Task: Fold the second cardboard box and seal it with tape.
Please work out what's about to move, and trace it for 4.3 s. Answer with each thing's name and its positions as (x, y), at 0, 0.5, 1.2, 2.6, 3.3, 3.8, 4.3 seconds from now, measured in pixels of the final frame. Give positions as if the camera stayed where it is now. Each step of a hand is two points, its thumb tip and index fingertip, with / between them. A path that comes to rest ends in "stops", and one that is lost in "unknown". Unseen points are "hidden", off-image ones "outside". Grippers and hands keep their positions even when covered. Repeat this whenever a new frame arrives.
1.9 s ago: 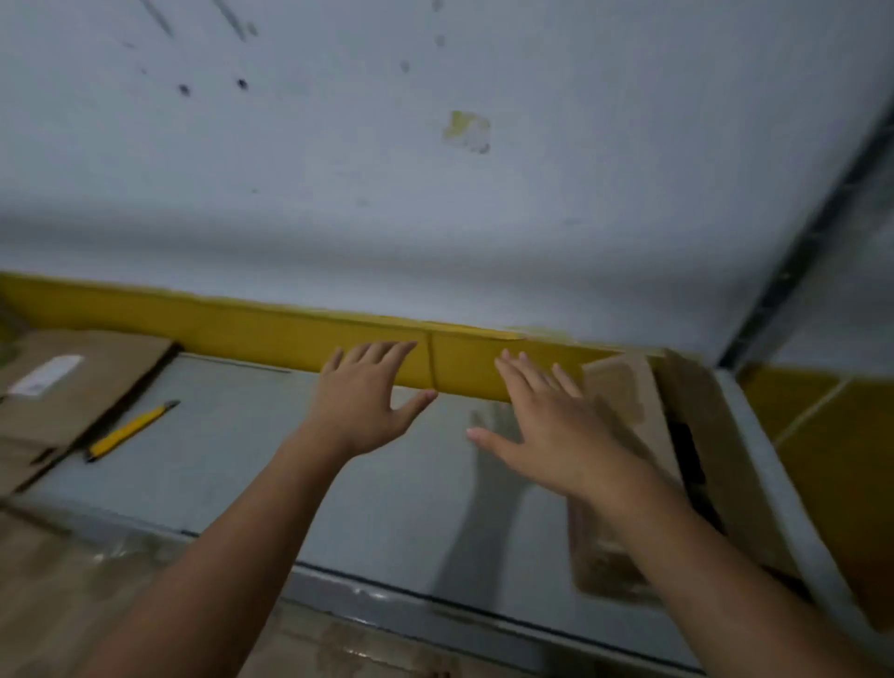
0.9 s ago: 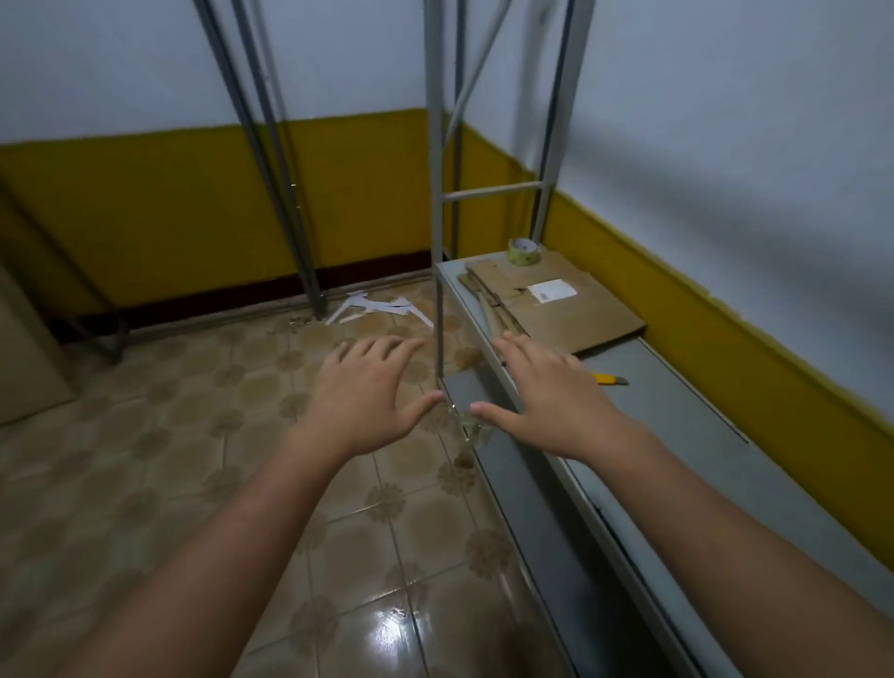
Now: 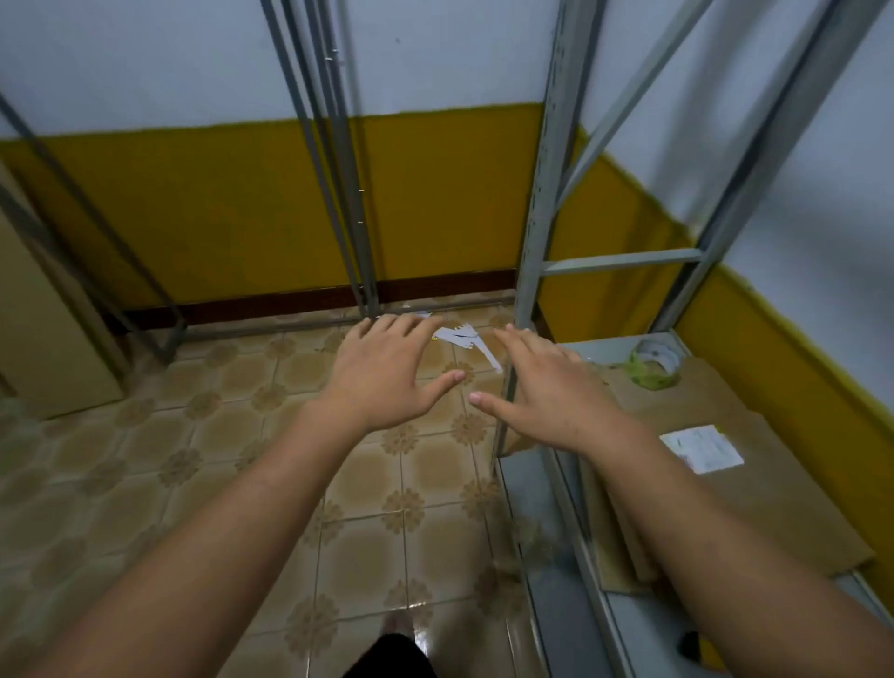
brown cardboard box with white label: (726, 468) (726, 468) (726, 468) (684, 469) (709, 439) (733, 413) (732, 418)
yellow-green roll of clear tape: (654, 365) (658, 360) (665, 352) (652, 278) stops
left hand: (468, 363)/(448, 312) (597, 305)/(608, 273) (650, 382)/(685, 345) (587, 424)/(645, 416) (635, 367)/(695, 343) (716, 293)/(710, 322) (691, 270)/(700, 298)
right hand: (469, 388)/(496, 320) (589, 295)/(636, 281) (672, 342)/(728, 339) (630, 488)/(680, 474) (778, 442)/(768, 458) (833, 356)/(831, 357) (823, 464)/(890, 477)

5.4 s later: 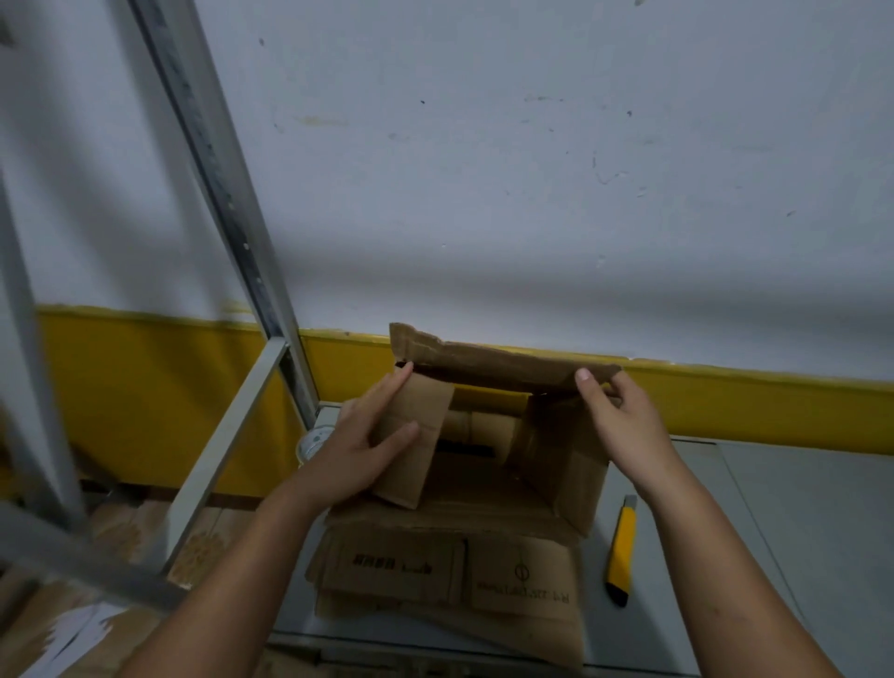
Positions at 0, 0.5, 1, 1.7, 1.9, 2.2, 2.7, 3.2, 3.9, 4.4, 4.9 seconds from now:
brown cardboard box with white label: (482, 436) (475, 432) (475, 445) (489, 435) (488, 431) (486, 429) (473, 435) (475, 436) (477, 429) (467, 432) (464, 447)
left hand: (419, 423)/(411, 362) (393, 388)/(384, 348) (399, 397)/(391, 348) (420, 414)/(442, 351) (419, 416)/(439, 350) (417, 415)/(425, 354) (397, 401)/(375, 331) (410, 433)/(405, 378) (403, 397)/(405, 372) (391, 417)/(387, 380) (387, 430)/(379, 386)
right hand: (582, 368)/(575, 375) (540, 464)/(546, 421) (548, 508)/(582, 395) (560, 502)/(589, 416) (538, 511)/(596, 417) (571, 444)/(584, 414) (529, 440)/(561, 367) (538, 422)/(576, 363) (560, 466)/(579, 405) (553, 443)/(564, 410) (563, 469)/(562, 430)

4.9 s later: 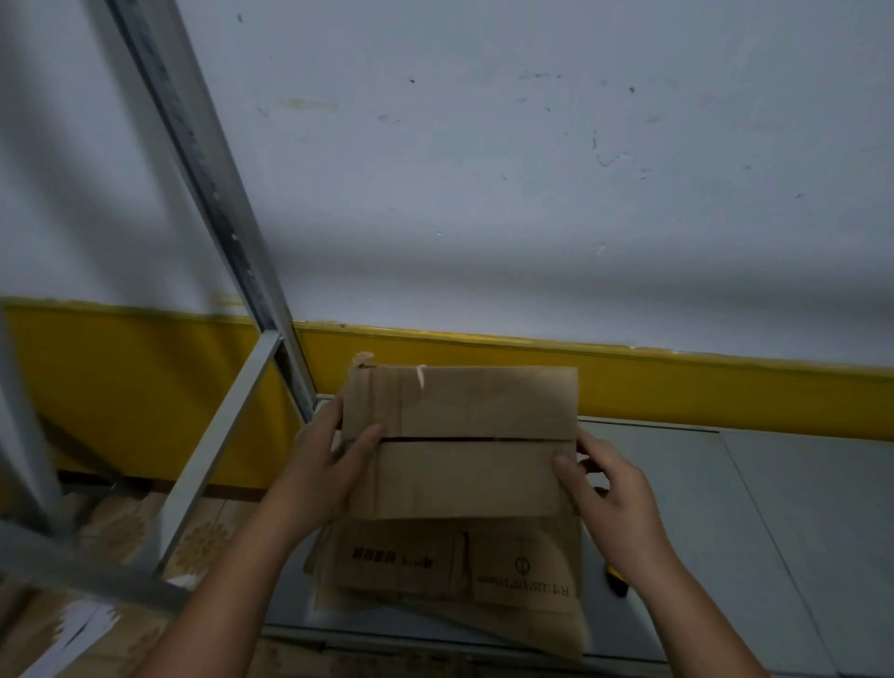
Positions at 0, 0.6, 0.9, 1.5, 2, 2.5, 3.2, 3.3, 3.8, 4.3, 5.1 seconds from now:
brown cardboard box with white label: (461, 442) (468, 404) (483, 417) (480, 457) (478, 456) (484, 454) (487, 440) (485, 444) (481, 449) (476, 459) (474, 455)
left hand: (381, 426)/(372, 380) (391, 485)/(367, 452) (408, 482)/(400, 456) (380, 463)/(392, 475) (384, 470)/(393, 465) (388, 477)/(391, 464) (418, 408)/(415, 396) (425, 422)/(417, 397) (426, 415)/(399, 333) (412, 400)/(429, 387) (410, 420)/(422, 401)
right hand: (562, 463)/(561, 423) (536, 497)/(548, 465) (540, 499)/(547, 465) (558, 489)/(534, 488) (552, 498)/(535, 492) (557, 519)/(543, 508) (564, 433)/(550, 432) (548, 443)/(551, 428) (544, 458)/(551, 430) (562, 475)/(564, 446) (554, 440)/(555, 416)

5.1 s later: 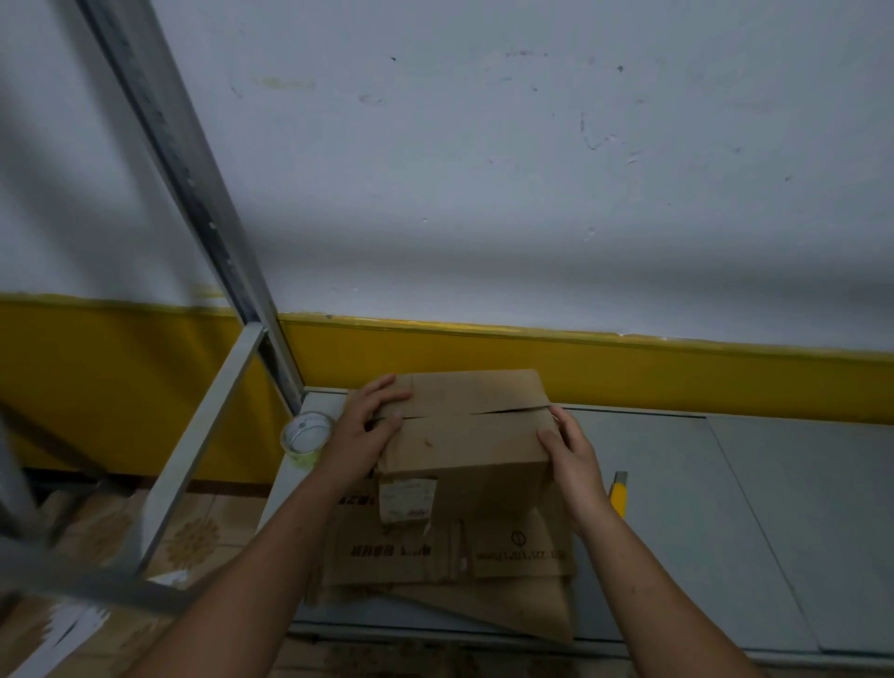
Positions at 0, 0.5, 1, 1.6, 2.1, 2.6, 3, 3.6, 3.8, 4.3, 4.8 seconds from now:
yellow-green roll of clear tape: (307, 438) (307, 437) (307, 436) (364, 292) (424, 314) (463, 353) (474, 354) (470, 364) (461, 355) (457, 347) (453, 337)
left hand: (398, 412)/(410, 391) (335, 396)/(336, 385) (301, 460)/(316, 446) (356, 338)/(369, 326) (415, 358)/(429, 342) (479, 408)/(476, 345) (461, 376)/(468, 359) (452, 388)/(469, 376) (467, 405)/(475, 385) (469, 403)/(470, 379) (485, 376)/(506, 335)
right hand: (544, 429)/(544, 405) (555, 416)/(571, 383) (567, 410)/(575, 386) (489, 322)/(497, 284) (458, 343)/(472, 309) (476, 338)/(481, 314) (504, 317)/(484, 323) (484, 368)/(480, 335) (453, 393)/(473, 326) (498, 327)/(494, 327) (483, 330)/(482, 316)

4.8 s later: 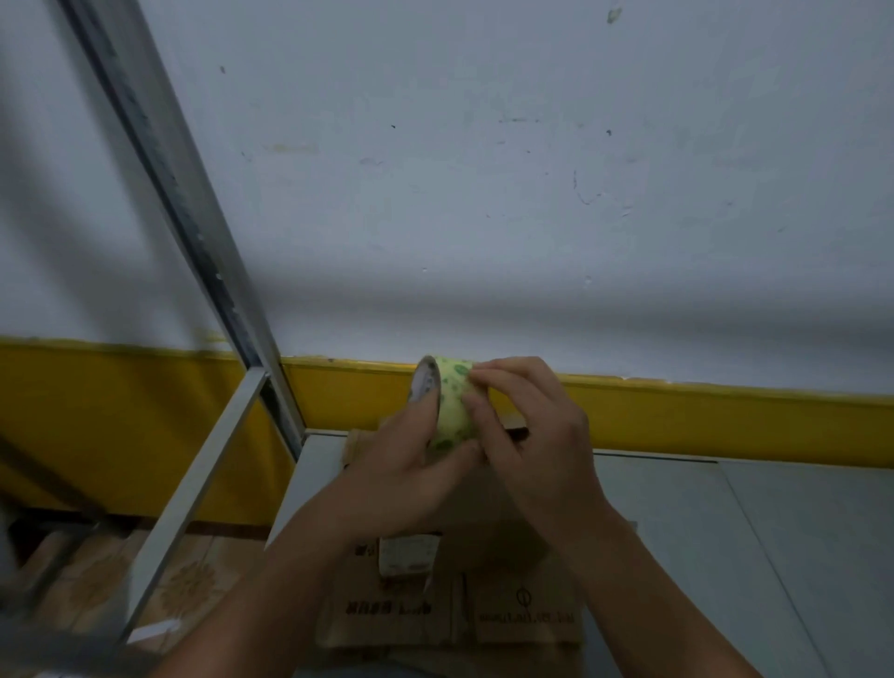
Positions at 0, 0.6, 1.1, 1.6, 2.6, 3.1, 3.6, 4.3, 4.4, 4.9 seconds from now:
left hand: (481, 434)/(501, 394) (462, 420)/(470, 435) (465, 424)/(470, 432) (467, 421)/(468, 442) (472, 425)/(463, 444) (476, 415)/(471, 441) (467, 428)/(457, 449) (480, 435)/(456, 448) (480, 436)/(459, 448) (479, 423)/(457, 436)
right hand: (478, 389)/(477, 374) (484, 396)/(481, 393) (492, 396)/(492, 389) (498, 387)/(493, 379) (500, 398)/(499, 396) (501, 402)/(499, 379) (486, 399)/(488, 394) (495, 401)/(497, 418) (491, 401)/(494, 417) (491, 408)/(509, 375)

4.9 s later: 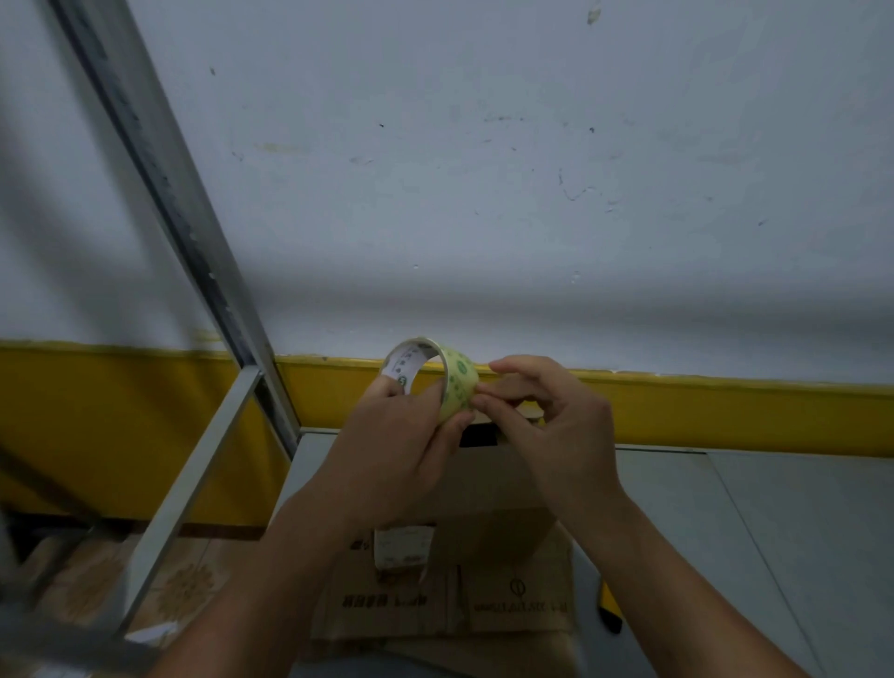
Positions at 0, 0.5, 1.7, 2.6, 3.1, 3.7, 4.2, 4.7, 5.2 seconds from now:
yellow-green roll of clear tape: (430, 382) (435, 390) (432, 400) (458, 435) (432, 438) (390, 440) (371, 451) (359, 437) (352, 431)
left hand: (468, 412)/(448, 426) (477, 420)/(453, 421) (475, 437)/(445, 417) (466, 433)/(453, 458) (462, 409)/(423, 451) (431, 414)/(382, 449) (384, 417)/(336, 453) (395, 437)/(374, 419) (402, 445)/(411, 449)
right hand: (479, 398)/(496, 366) (485, 390)/(496, 373) (481, 393)/(485, 432) (510, 378)/(514, 391) (542, 366)/(539, 375) (569, 368)/(566, 375) (606, 376)/(607, 383) (634, 378)/(635, 387) (639, 393)/(638, 404)

